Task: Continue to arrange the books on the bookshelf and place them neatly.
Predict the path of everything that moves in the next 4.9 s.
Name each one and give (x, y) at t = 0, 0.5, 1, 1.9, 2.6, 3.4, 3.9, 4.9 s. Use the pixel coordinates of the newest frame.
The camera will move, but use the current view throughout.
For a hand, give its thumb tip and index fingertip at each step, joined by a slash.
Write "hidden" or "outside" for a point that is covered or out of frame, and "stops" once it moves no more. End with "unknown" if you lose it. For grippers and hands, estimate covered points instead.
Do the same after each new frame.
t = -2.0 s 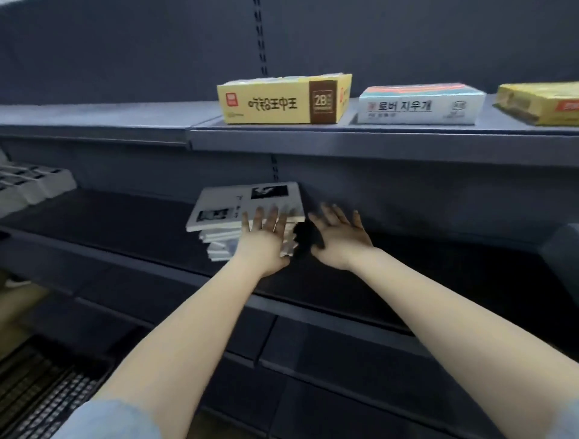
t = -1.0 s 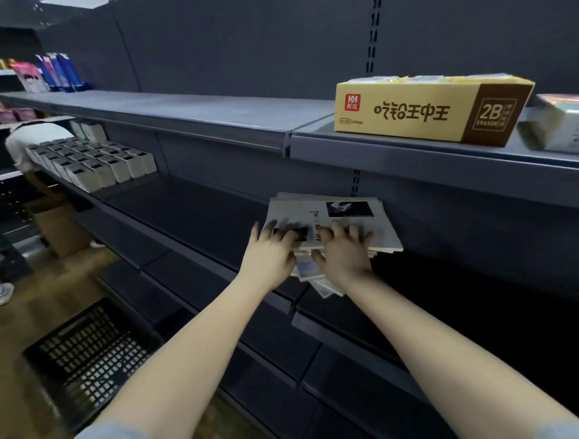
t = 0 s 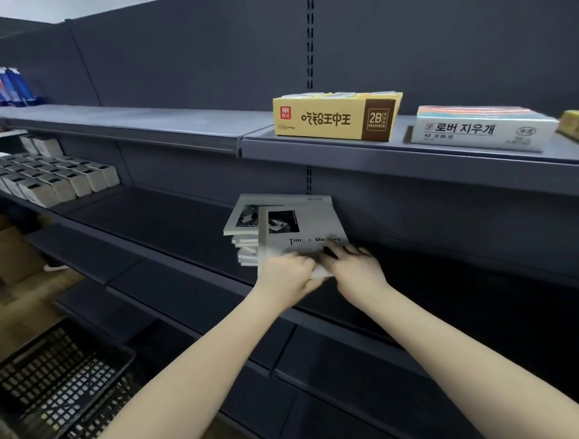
white notebook with two small photos: (301, 237) (347, 249) (493, 274) outside outside outside outside outside
left hand: (318, 286)/(301, 285) (307, 292)/(323, 277) (421, 317)/(456, 292) outside outside outside outside (373, 266)/(371, 227)
right hand: (335, 272)/(315, 246) (387, 285)/(359, 254) (569, 342)/(526, 308) outside outside outside outside (411, 280)/(403, 244)

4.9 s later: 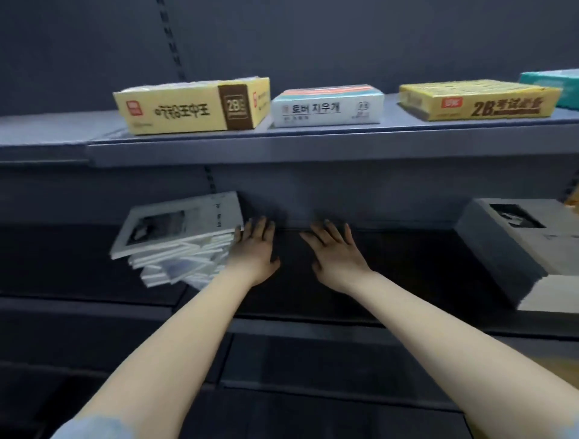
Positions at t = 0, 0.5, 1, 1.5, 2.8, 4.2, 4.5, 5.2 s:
gray-green notebook with landscape photo: (179, 224) (179, 224) (175, 222) (179, 228) (250, 238) outside outside (561, 235)
left hand: (279, 254)/(271, 216) (151, 276)/(137, 241) (130, 278)/(125, 240) (128, 278)/(133, 245) (224, 279)/(253, 245) (564, 317)/outside (559, 296)/outside outside/(539, 268)
right hand: (313, 259)/(302, 226) (190, 256)/(182, 229) (170, 253)/(163, 223) (217, 260)/(204, 250) (290, 258)/(258, 238) outside outside (575, 278)/outside

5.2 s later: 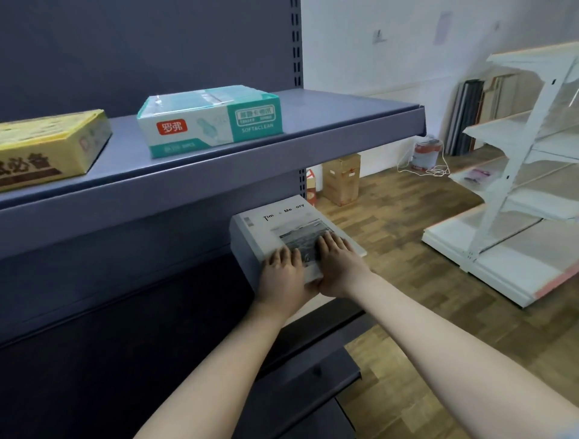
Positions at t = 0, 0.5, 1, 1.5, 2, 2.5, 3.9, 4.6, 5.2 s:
small frosted notebook with purple picture: outside outside outside outside outside outside outside (213, 346) (228, 310)
left hand: (322, 284)/(288, 277) (321, 271)/(293, 241) (241, 329)/(228, 279) outside outside outside outside (209, 408)/(223, 369) (227, 368)/(229, 331)
right hand: (310, 278)/(319, 229) (313, 275)/(317, 228) (255, 326)/(241, 267) outside outside outside outside (242, 423)/(237, 394) (242, 371)/(253, 364)

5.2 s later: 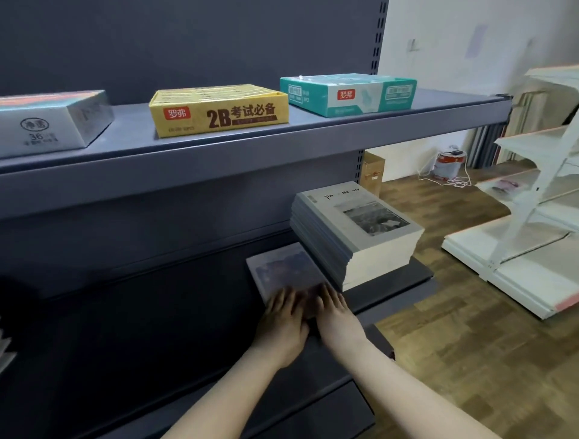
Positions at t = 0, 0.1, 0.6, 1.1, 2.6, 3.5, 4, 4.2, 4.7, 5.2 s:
small frosted notebook with purple picture: (289, 276) (289, 273) (285, 262) (282, 256) (275, 247) stops
small frosted notebook with gray-blue picture: outside outside outside outside outside outside outside outside outside (51, 341)
left hand: (304, 315)/(303, 287) (303, 310)/(303, 284) (295, 292)/(298, 278) (286, 284)/(286, 280) (175, 290)/(163, 256) outside outside outside outside outside/(39, 365)
right hand: (316, 320)/(321, 318) (316, 317)/(319, 319) (317, 281)/(307, 264) (317, 288)/(313, 287) (222, 287)/(226, 266) outside outside outside outside (154, 379)/(98, 350)

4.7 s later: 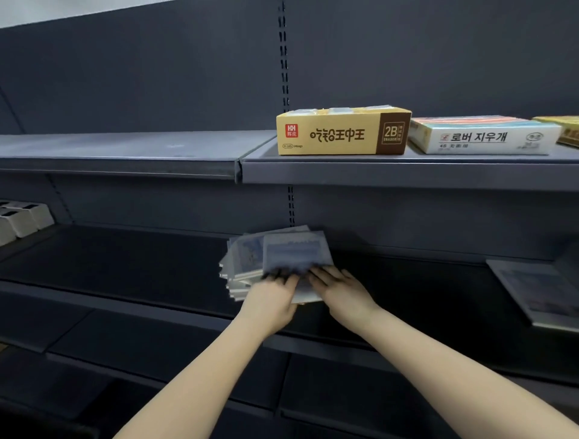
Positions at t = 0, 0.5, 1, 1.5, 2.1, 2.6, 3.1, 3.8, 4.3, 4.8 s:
small frosted notebook with gray-blue picture: (298, 262) (381, 275) (542, 327) (566, 341) (553, 319) (540, 301) (529, 293) (534, 294) (528, 283) (528, 283)
small frosted notebook with blue picture: (251, 252) (251, 252) (251, 252) (251, 252) (251, 252) (251, 252) (251, 252) (251, 252) (251, 252) (270, 252)
left hand: (293, 294)/(297, 268) (348, 324)/(375, 286) (510, 343)/(556, 319) (555, 356)/outside (578, 355)/(562, 329) (531, 335)/(548, 307) (539, 321)/(557, 305) (540, 320)/(548, 305) (383, 269)/(392, 249) (271, 267)/(263, 240)
right hand: (328, 287)/(305, 258) (437, 338)/(403, 296) outside outside outside outside outside outside/(563, 307) (443, 296)/(426, 263) (305, 267)/(298, 239)

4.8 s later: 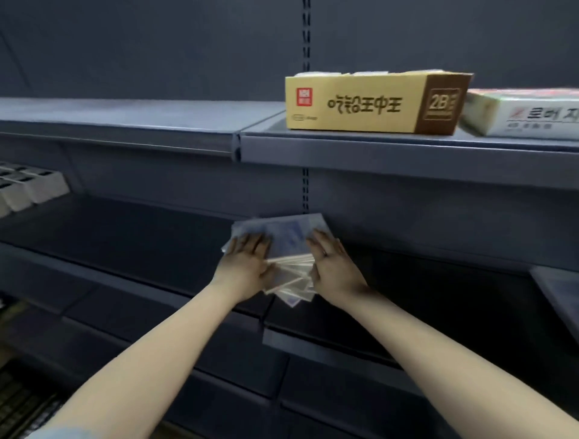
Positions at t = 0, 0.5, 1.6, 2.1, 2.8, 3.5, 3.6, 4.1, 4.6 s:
small frosted notebook with blue picture: (279, 238) (288, 240) (288, 240) (290, 242) (291, 238) (312, 246) (339, 250) (506, 295) outside
left hand: (274, 259)/(268, 228) (266, 265)/(254, 248) (265, 263)/(253, 248) (253, 268)/(258, 241) (278, 278)/(267, 261) (276, 294)/(303, 266) (305, 294)/(330, 267) (490, 318)/(491, 313) outside/(577, 382)
right hand: (312, 262)/(307, 230) (281, 269)/(289, 243) (281, 273)/(279, 248) (317, 265)/(296, 247) (298, 263)/(289, 241) (343, 294)/(327, 266) (373, 288)/(359, 271) outside/(555, 339) outside

